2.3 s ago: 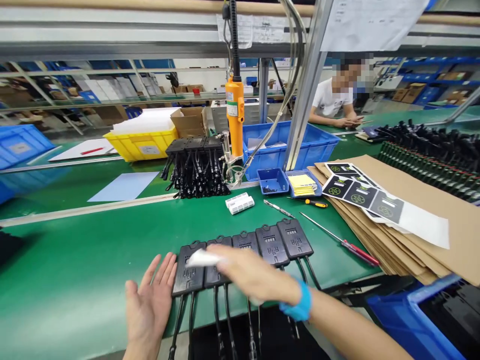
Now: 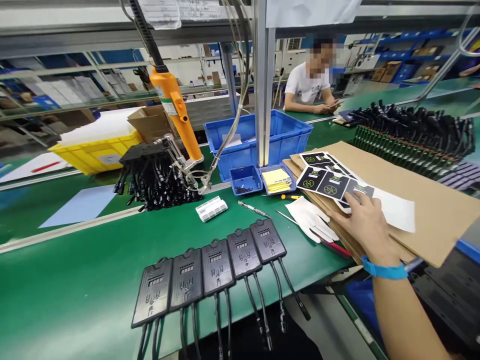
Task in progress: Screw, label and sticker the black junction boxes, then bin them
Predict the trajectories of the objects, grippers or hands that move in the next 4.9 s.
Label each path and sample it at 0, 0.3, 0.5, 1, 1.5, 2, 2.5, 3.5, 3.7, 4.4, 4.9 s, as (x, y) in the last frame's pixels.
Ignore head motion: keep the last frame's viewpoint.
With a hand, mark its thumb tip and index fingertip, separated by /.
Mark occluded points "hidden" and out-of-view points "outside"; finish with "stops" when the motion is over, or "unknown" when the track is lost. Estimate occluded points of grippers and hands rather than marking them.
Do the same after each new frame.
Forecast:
white backing sheet with three stickers: (355, 195) (356, 204) (357, 204) (232, 309) (248, 317) (210, 286) (191, 287) stops
black and green faceplate sticker: (356, 193) (353, 198) (335, 212) (258, 271) (264, 291) (284, 266) (271, 232) (267, 241) stops
black and green faceplate sticker: (332, 186) (330, 191) (337, 193) (242, 305) (258, 321) (203, 304) (182, 295) stops
black and green faceplate sticker: (311, 179) (309, 181) (315, 181) (194, 356) (229, 350) (181, 344) (154, 335) stops
right hand: (332, 207)/(343, 195) (325, 203)/(331, 200) (350, 203)/(343, 203) (300, 323)/(271, 317) (264, 267)/(254, 254) (312, 246)/(308, 250) (273, 212)/(273, 213) (268, 221)/(268, 222) stops

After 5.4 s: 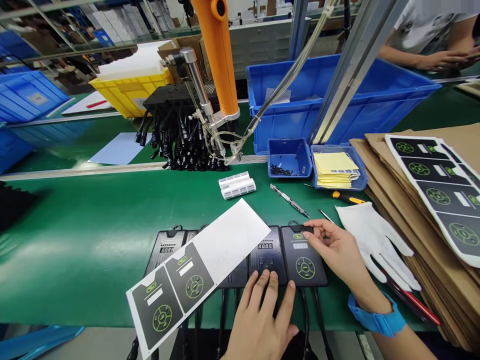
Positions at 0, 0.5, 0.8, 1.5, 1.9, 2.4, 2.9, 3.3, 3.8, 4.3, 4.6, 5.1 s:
white backing sheet with three stickers: (199, 272) (199, 272) (196, 269) (199, 249) (194, 295) (182, 244) (180, 254) stops
black and green faceplate sticker: (190, 277) (190, 277) (182, 271) (183, 263) (167, 323) outside (264, 259) stops
black and green faceplate sticker: (157, 306) (157, 306) (156, 309) (156, 291) outside (173, 290) (166, 298) stops
left hand: (299, 320)/(294, 284) (296, 314)/(294, 285) (238, 277)/(243, 250) (186, 240)/(179, 237) (151, 298)/(168, 291) (147, 234)/(156, 220) (242, 314)/(249, 287) (252, 315)/(253, 286) (254, 320)/(249, 286) (258, 320)/(254, 287) (258, 319)/(254, 286) (255, 315)/(255, 285)
right hand: (305, 232)/(303, 228) (279, 333)/(285, 260) outside/(298, 311) outside (166, 322)/(140, 308) (237, 347)/outside (271, 230)/(274, 229) stops

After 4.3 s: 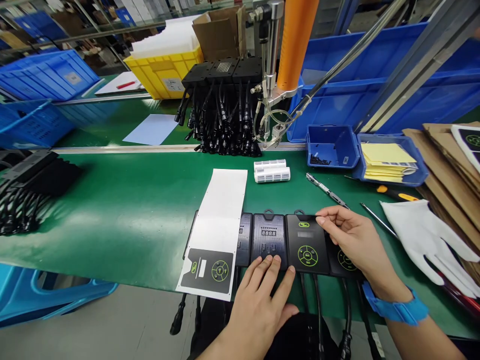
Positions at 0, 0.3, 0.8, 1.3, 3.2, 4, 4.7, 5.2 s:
white backing sheet with three stickers: (217, 232) (217, 232) (217, 232) (217, 232) (138, 233) (175, 200) stops
black and green faceplate sticker: (207, 270) (207, 270) (207, 270) (207, 270) (262, 346) (269, 244) stops
left hand: (298, 302)/(295, 270) (297, 300)/(295, 269) (294, 296)/(295, 269) (294, 296)/(295, 269) (93, 260)/(86, 239) (242, 288)/(247, 268) (251, 290)/(249, 265) (255, 290)/(254, 266)
right hand: (317, 217)/(316, 217) (315, 217)/(313, 217) (314, 219)/(313, 219) (314, 218)/(313, 212) outside (275, 215)/(279, 220) stops

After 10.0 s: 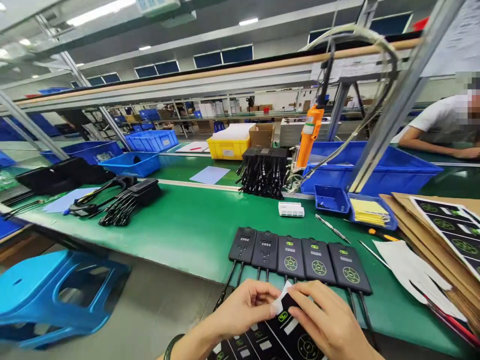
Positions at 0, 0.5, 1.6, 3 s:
white backing sheet with four stickers: (263, 338) (242, 289) (242, 291) (243, 281)
black and green faceplate sticker: (296, 330) hidden (266, 250) (266, 250)
left hand: (287, 313)/(288, 310) (241, 272)/(245, 283) (240, 294)/(249, 266) (240, 295)/(253, 267)

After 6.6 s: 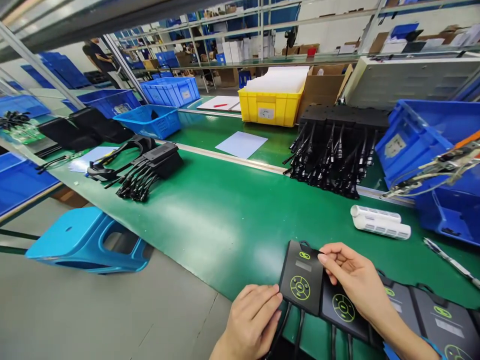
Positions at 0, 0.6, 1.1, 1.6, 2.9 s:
right hand: (318, 253)/(319, 255) (318, 254)/(321, 256) (317, 253)/(318, 255) (314, 256)/(315, 257) outside

